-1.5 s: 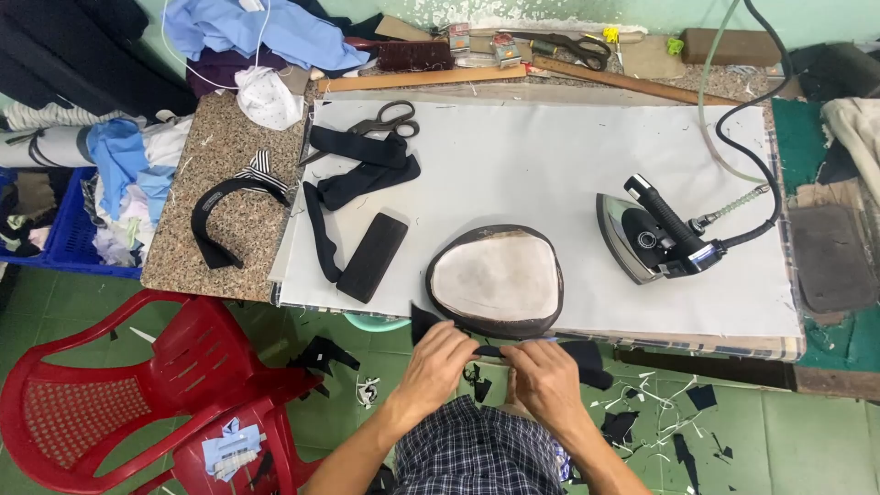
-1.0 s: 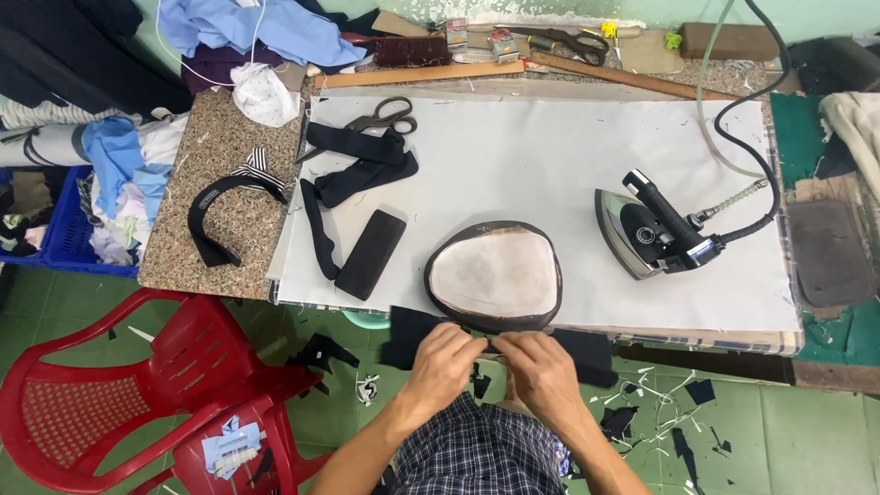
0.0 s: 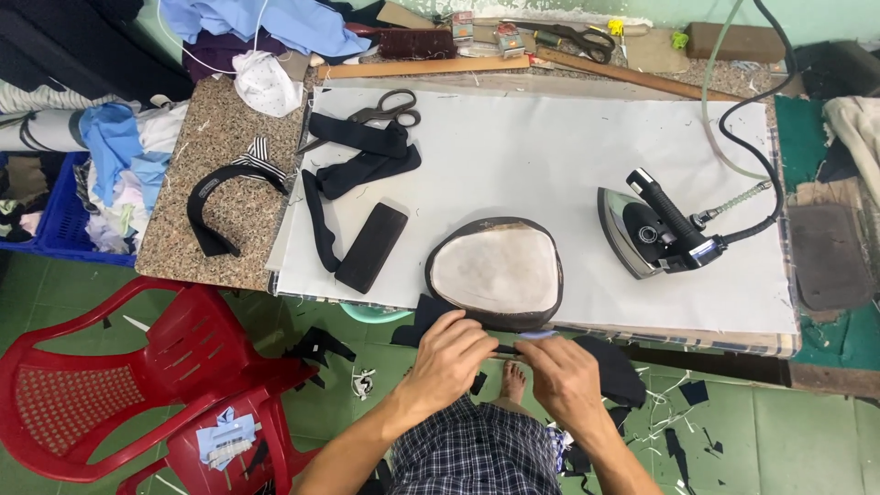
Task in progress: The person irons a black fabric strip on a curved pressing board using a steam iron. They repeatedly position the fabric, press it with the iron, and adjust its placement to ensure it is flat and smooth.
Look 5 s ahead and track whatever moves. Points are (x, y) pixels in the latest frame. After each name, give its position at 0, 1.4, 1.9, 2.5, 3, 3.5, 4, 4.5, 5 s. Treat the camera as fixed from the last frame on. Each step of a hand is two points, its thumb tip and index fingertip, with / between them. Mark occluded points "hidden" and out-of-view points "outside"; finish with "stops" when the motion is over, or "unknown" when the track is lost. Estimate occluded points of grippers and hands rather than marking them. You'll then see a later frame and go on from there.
long black fabric strip: (509, 348) (512, 329) (510, 335) (514, 333) (413, 168) (476, 236) (472, 233) (479, 226) (484, 230)
left hand: (490, 348)/(495, 344) (498, 334)/(503, 329) (502, 337)/(510, 331) (532, 326)/(531, 315) (452, 224)/(448, 190) (502, 361)/(498, 293) (496, 321)/(489, 272) (495, 323)/(495, 261) (494, 328)/(494, 250)
right hand: (529, 351)/(518, 344) (520, 341)/(521, 325) (513, 340)/(509, 328) (511, 322)/(509, 318) (653, 270)/(689, 226) (649, 264)/(692, 224) (564, 257)/(566, 244) (468, 211)/(484, 215) (479, 213)/(491, 217)

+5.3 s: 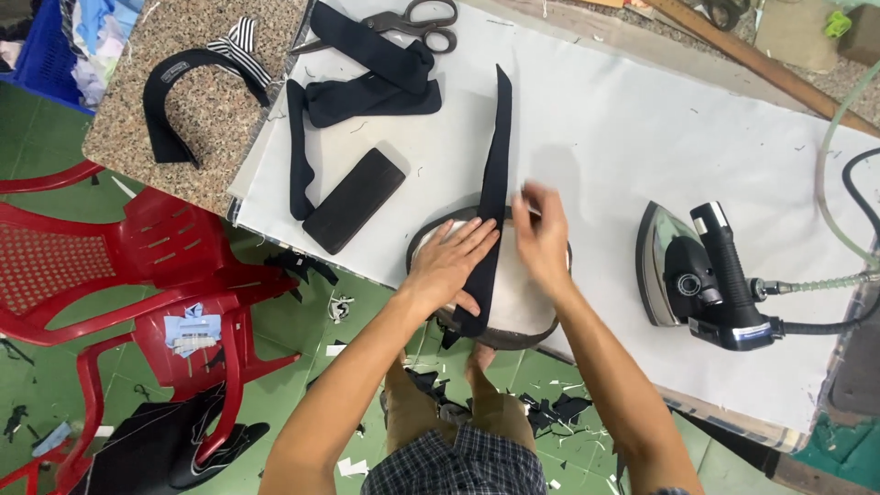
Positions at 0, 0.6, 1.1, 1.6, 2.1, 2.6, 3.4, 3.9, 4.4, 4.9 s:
long black fabric strip: (492, 206) (491, 202) (490, 202) (485, 204) (491, 202) (498, 205) (497, 176) stops
steam iron: (698, 275) (698, 275) (698, 275) (698, 275) (689, 283) (536, 316) (514, 268) (501, 303) (497, 308) (501, 259)
left hand: (477, 322)/(496, 233) (472, 318)/(495, 233) (473, 315)/(494, 234) (472, 317)/(494, 238) (476, 317)/(496, 233) (477, 319)/(490, 221) (469, 323)/(457, 228) (439, 270)/(429, 224) (426, 272)/(414, 234) (462, 317)/(411, 238)
right hand: (514, 203)/(525, 190) (475, 350)/(472, 331) (477, 347)/(474, 329) (678, 319)/(755, 291) (693, 252)/(698, 242) (519, 286)/(547, 262) (525, 215)/(546, 231) (505, 261)/(533, 269) (492, 269)/(525, 265) (503, 221)/(532, 237)

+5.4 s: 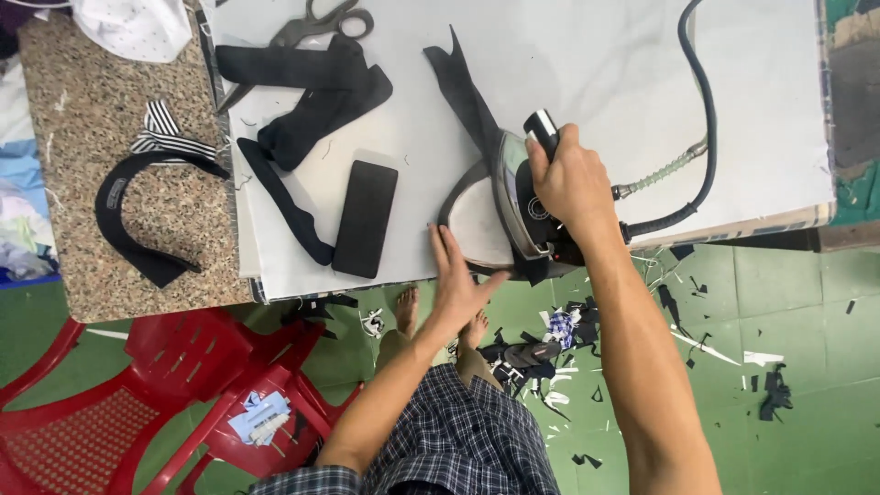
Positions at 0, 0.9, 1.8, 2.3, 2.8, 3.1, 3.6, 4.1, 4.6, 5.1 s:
steam iron: (536, 199) (539, 225) (541, 228) (541, 225) (555, 254) (546, 231) (533, 192) (533, 183) (539, 235) (543, 265)
dark rectangular block: (364, 219) (324, 183) (323, 187) stops
left hand: (508, 282)/(440, 228) (339, 210)/(325, 189) (339, 213)/(325, 192) (389, 231)/(369, 204) (493, 251)/(446, 218) (515, 266)/(445, 217) (520, 272)/(446, 220) (520, 269)/(446, 217) (486, 252)/(448, 216) (484, 254)/(447, 218)
right hand: (535, 143)/(557, 150) (538, 173)/(564, 178) (548, 174)/(566, 156) (533, 174)/(561, 173) (542, 215)/(571, 210) (542, 198)/(568, 201) (524, 152)/(555, 150) (529, 127)/(555, 130) (536, 185)/(563, 184) (530, 226)/(560, 221)

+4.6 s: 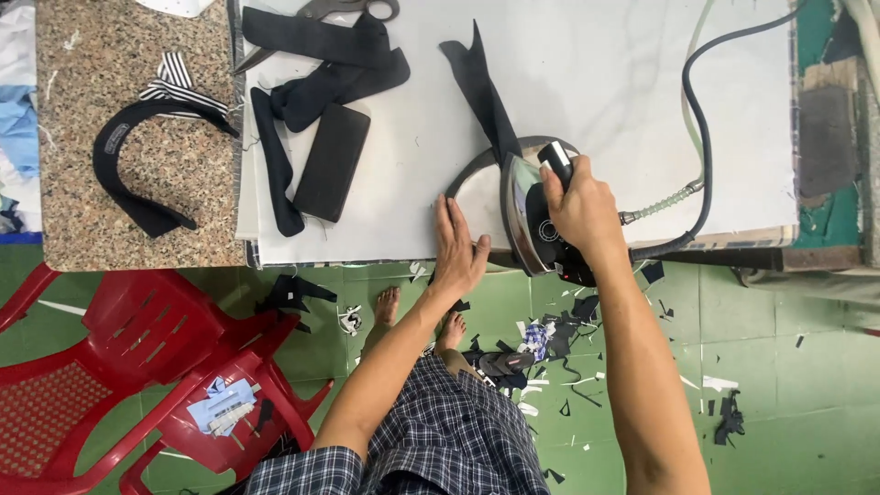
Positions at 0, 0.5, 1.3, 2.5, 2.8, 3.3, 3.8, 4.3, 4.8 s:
steam iron: (543, 220) (545, 248) (543, 218) stops
left hand: (489, 236)/(454, 199) (486, 237)/(453, 201) (489, 251)/(436, 206) (372, 215)/(331, 191) (371, 216)/(331, 190) (365, 217)/(333, 193) stops
right hand: (546, 171)/(568, 175) (536, 208)/(563, 210) (543, 173)/(569, 177) (544, 163)/(566, 167) (543, 164)/(566, 169) (543, 176)/(570, 173) stops

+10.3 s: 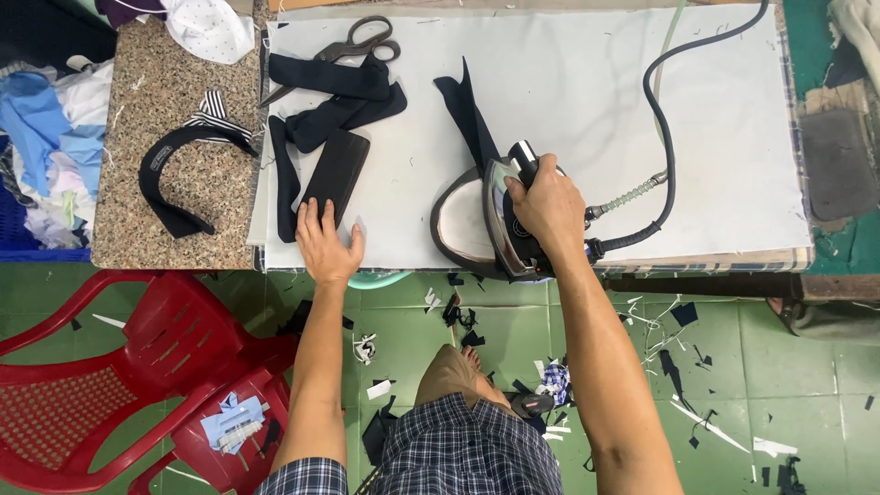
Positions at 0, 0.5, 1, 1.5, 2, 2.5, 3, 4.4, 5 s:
steam iron: (520, 217) (521, 217) (522, 215) (520, 191) (524, 209) (531, 250) (529, 263) (540, 206) (645, 192)
dark rectangular block: (334, 176) (334, 176) (334, 176) (334, 176) (334, 176) (334, 176) (334, 176) (358, 184) (500, 187)
left hand: (355, 226)/(329, 201) (356, 226)/(329, 202) (354, 224)/(330, 201) (354, 223)/(329, 201) (353, 224)/(329, 202) (353, 225)/(329, 202) (354, 225)/(330, 203) (377, 205)/(346, 176) (525, 205)/(506, 175)
right hand: (510, 182)/(540, 176) (512, 177)/(540, 170) (513, 168)/(537, 171) (511, 146)/(538, 152) (514, 163)/(539, 168) (521, 207)/(546, 210) (522, 221)/(548, 227) (519, 171)/(542, 172) (636, 157)/(653, 155)

